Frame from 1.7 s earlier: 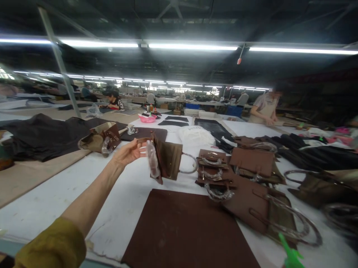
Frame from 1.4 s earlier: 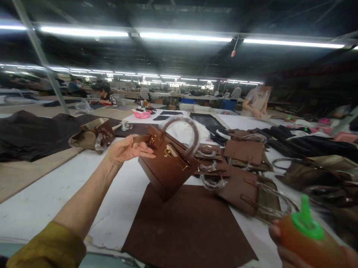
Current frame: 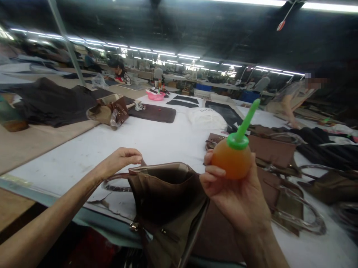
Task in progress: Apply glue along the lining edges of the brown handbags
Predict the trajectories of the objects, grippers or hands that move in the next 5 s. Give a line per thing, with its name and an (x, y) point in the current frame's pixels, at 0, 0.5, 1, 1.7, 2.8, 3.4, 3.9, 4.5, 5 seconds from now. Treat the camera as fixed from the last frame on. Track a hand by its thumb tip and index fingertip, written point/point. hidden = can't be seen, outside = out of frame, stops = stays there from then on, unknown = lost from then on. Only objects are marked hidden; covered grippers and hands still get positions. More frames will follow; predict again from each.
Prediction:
brown leather handbag with olive lining: (167, 207) (169, 210) (166, 210) (163, 208) (153, 212) (162, 192) (163, 190) (158, 228) (160, 247)
amber glue bottle with green nozzle: (232, 158) (223, 158) (220, 158) (220, 159) (208, 155) (202, 167) (207, 164) (300, 218) (289, 218)
left hand: (143, 160)/(143, 164) (193, 228)/(184, 171) (184, 226)/(181, 176) (183, 219)/(185, 190) (123, 208)/(123, 206) (148, 173)/(134, 168) (136, 168)/(141, 165) (172, 172)/(175, 176) (179, 194)/(183, 199)
right hand: (247, 154)/(219, 147) (237, 154)/(214, 147) (234, 153)/(209, 145) (238, 153)/(207, 149) (227, 146)/(208, 143) (218, 157)/(200, 152) (221, 154)/(202, 151) (319, 221)/(297, 197) (296, 227)/(297, 195)

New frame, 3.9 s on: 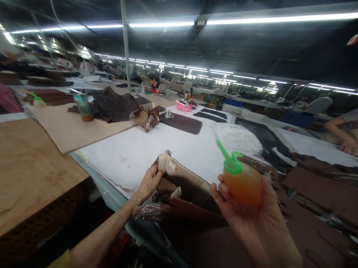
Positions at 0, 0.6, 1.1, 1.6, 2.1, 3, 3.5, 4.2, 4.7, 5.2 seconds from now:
brown leather handbag with olive lining: (187, 197) (185, 231) (185, 251) (181, 245) (181, 244) (181, 240) (184, 241) (190, 239) (199, 226) (200, 221)
amber glue bottle with green nozzle: (244, 183) outside outside outside (342, 267) outside outside outside outside (332, 264)
left hand: (166, 168)/(169, 168) (203, 181)/(205, 187) (207, 206)/(210, 213) (204, 206)/(207, 213) (205, 207)/(206, 211) (202, 204)/(204, 210) (204, 205)/(207, 211) (211, 199)/(213, 204) (219, 187)/(221, 193) (218, 183)/(219, 189)
right hand: (265, 176)/(239, 169) outside outside unknown

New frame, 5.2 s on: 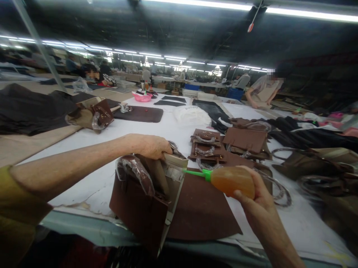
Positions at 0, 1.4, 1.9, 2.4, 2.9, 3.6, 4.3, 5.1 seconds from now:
brown leather handbag with olive lining: (148, 198) (150, 193) (150, 194) (149, 195) (150, 193) (150, 184) (145, 191) (142, 196)
amber glue bottle with green nozzle: (232, 181) (227, 179) (221, 189) (216, 200) (208, 212) (212, 214) (204, 191) (201, 193)
left hand: (163, 159)/(165, 163) (162, 161)/(167, 159) (161, 161)/(164, 160) (162, 162)/(166, 161) (162, 165)/(165, 163) (156, 157)/(157, 154) (154, 170)/(154, 167) (147, 174)/(150, 175)
right hand: (235, 187)/(240, 167) (228, 186)/(235, 168) (219, 195)/(227, 176) (215, 208)/(222, 187) (207, 220)/(213, 197) (213, 220)/(218, 199) (202, 197)/(210, 180) (201, 196)/(208, 182)

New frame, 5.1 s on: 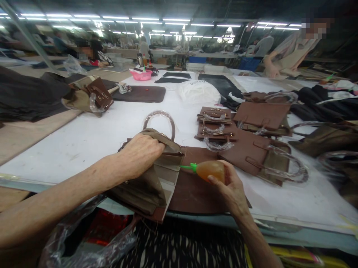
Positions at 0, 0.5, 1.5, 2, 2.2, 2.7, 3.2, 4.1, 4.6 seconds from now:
brown leather handbag with olive lining: (147, 177) (146, 182) (144, 196) (141, 200) stops
amber glue bottle with green nozzle: (210, 172) (209, 177) (210, 187) (209, 193) (211, 195) (210, 197) (211, 198) (210, 208) (209, 222)
left hand: (150, 155)/(154, 156) (148, 159)/(152, 161) (145, 169)/(149, 170) (143, 174)/(147, 176) (143, 176)/(147, 179) (143, 179)/(145, 183) (140, 181)/(145, 185) unknown
right hand: (209, 175)/(217, 162) (209, 179)/(215, 166) (212, 188)/(217, 176) (209, 196)/(215, 181) (212, 194)/(216, 183) (210, 199)/(217, 186) (212, 197)/(216, 186) (213, 207)/(214, 193) (214, 222)/(211, 202)

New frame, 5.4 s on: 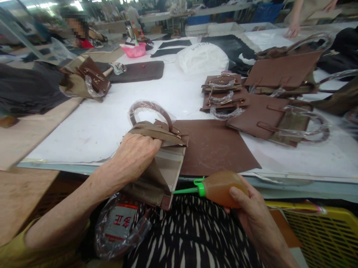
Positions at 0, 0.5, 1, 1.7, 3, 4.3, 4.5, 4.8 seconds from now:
brown leather handbag with olive lining: (154, 165) (153, 166) (153, 166) (153, 163) (155, 133) (152, 133) (153, 133) (154, 131)
amber glue bottle with green nozzle: (224, 189) (222, 197) (225, 194) (227, 201) (215, 159) (237, 133) (235, 122) (228, 123)
left hand: (153, 146)/(151, 150) (152, 145)/(151, 150) (152, 146)/(152, 151) (151, 141)/(153, 144) (159, 113)/(159, 112) (156, 115)/(157, 116) (157, 114)/(160, 114) (158, 112)/(161, 113)
right hand: (229, 185)/(223, 174) (228, 193)/(220, 184) (231, 190)/(224, 181) (230, 204)/(234, 185) (210, 165)/(220, 147) (238, 137)/(252, 122) (231, 128)/(251, 108) (224, 128)/(240, 111)

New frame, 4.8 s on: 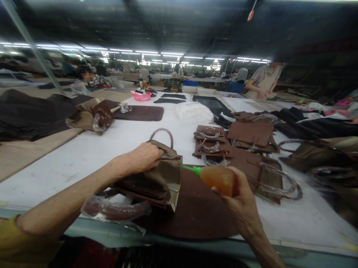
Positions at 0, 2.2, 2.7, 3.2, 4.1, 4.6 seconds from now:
brown leather handbag with olive lining: (151, 179) hidden hidden (165, 185) (158, 190) (161, 188)
amber glue bottle with green nozzle: (216, 179) hidden (207, 131) (193, 141) (210, 144) (207, 149)

